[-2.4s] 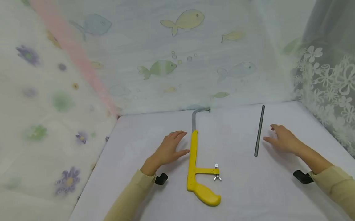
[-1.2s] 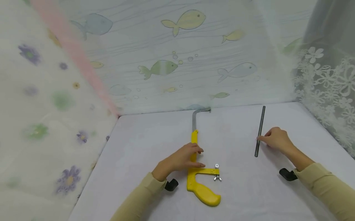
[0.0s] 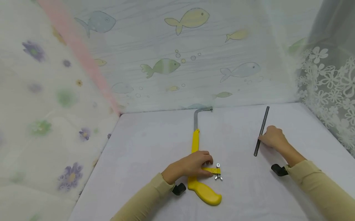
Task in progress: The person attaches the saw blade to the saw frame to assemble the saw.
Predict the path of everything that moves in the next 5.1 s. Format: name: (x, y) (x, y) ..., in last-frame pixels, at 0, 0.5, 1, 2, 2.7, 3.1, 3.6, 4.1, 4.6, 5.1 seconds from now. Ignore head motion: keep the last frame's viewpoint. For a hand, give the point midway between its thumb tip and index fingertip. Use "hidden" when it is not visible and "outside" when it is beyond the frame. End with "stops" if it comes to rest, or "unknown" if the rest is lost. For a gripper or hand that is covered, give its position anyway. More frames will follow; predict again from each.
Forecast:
dark metal saw blade: (262, 131) (258, 131) (257, 132) (257, 132) (243, 137) (236, 138) (228, 137) (225, 136) stops
right hand: (262, 138) (262, 138) (261, 139) (257, 141) (243, 144) (236, 146) (229, 145) (226, 142) stops

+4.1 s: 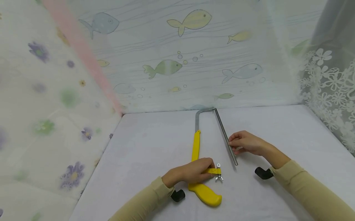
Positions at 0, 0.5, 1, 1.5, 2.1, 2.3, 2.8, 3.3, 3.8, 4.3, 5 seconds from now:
dark metal saw blade: (226, 137) (223, 136) (223, 137) (222, 137) (219, 137) (218, 137) stops
right hand: (227, 144) (224, 143) (225, 144) (222, 145) (219, 145) (218, 146) (216, 146) (215, 146) (215, 146) (220, 151) (222, 175)

